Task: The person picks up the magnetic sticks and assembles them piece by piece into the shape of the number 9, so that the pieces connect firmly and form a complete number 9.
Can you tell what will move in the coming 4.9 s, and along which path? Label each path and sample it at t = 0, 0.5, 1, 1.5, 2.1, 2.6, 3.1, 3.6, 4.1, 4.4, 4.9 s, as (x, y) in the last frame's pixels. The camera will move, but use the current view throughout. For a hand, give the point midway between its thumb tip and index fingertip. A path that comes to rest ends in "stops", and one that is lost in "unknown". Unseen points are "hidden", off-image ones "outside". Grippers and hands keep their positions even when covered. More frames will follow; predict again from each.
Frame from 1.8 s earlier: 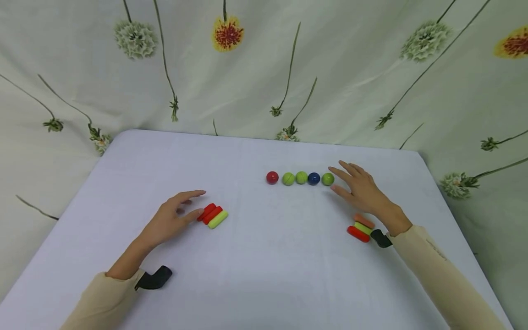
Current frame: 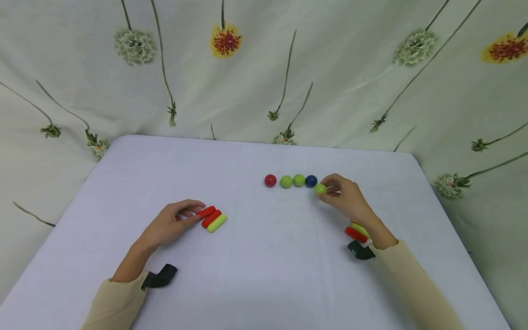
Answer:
green magnetic ball: (320, 190) (312, 208) (308, 216) stops
red magnetic stick: (206, 212) (206, 211) (203, 208) (214, 198) (252, 201) (278, 206) (289, 216) stops
left hand: (193, 213) (192, 214) (189, 211) (201, 201) (239, 202) (265, 206) (277, 215) (278, 215) (279, 216) (278, 215) (265, 187)
right hand: (309, 190) (298, 208) (295, 216) stops

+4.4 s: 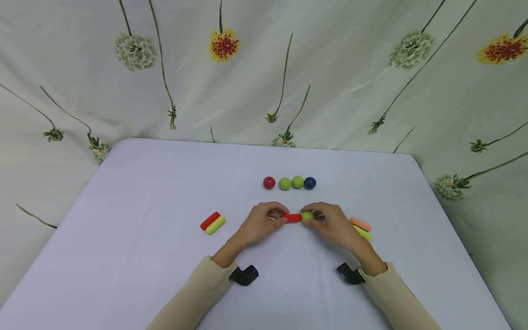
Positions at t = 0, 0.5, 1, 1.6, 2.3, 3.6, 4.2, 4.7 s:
red magnetic ball: (269, 183) (269, 183) (269, 183) (268, 183) (268, 188) (272, 213) stops
left hand: (277, 216) (264, 189) (258, 178) (262, 182) (262, 187) (266, 212) stops

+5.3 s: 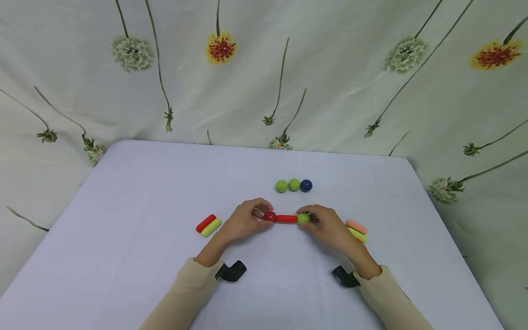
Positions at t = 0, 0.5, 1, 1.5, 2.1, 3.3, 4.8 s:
red magnetic stick: (205, 223) (205, 223) (205, 223) (206, 222) (204, 217) (232, 216) (266, 233)
left hand: (262, 216) (238, 212) (199, 213) (199, 217) (197, 213) (224, 212) (259, 221)

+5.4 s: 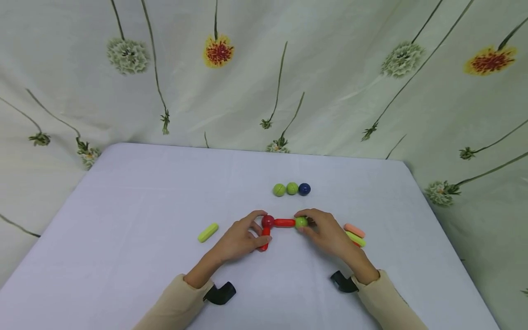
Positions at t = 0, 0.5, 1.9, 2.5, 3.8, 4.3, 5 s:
blue magnetic ball: (304, 189) (304, 189) (304, 189) (304, 190) (307, 201) (305, 211) (286, 237)
right hand: (286, 223) (286, 222) (296, 186) (296, 188) (295, 202) (291, 213) (274, 239)

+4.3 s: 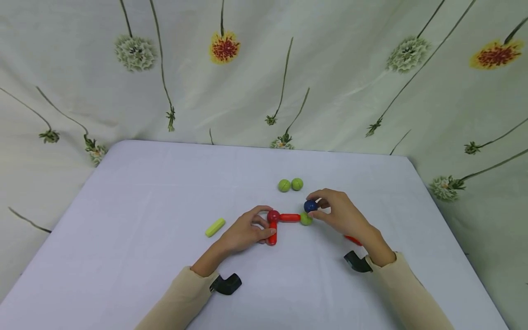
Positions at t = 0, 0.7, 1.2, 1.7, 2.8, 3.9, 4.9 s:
blue magnetic ball: (310, 206) (292, 232) (283, 247) (277, 252) (272, 251) (272, 251) (270, 244)
red magnetic stick: (353, 239) (353, 239) (353, 239) (353, 239) hidden (353, 238) (341, 236)
right hand: (297, 208) (280, 234) (271, 250) (267, 253) (300, 237) (338, 236) (324, 235)

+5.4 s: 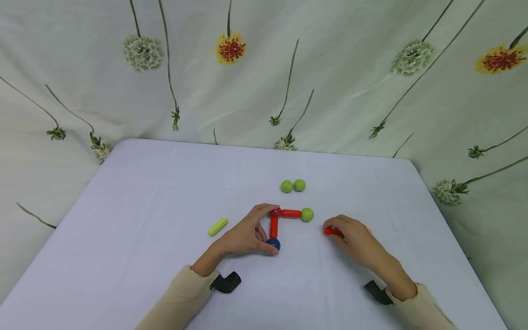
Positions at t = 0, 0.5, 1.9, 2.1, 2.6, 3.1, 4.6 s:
red magnetic stick: (333, 233) (316, 234) (291, 247) stops
left hand: (268, 228) (268, 228) (268, 228) (267, 228) (271, 248) stops
right hand: (316, 232) (296, 236) (276, 247) (277, 247) (280, 246) (284, 235) (289, 185)

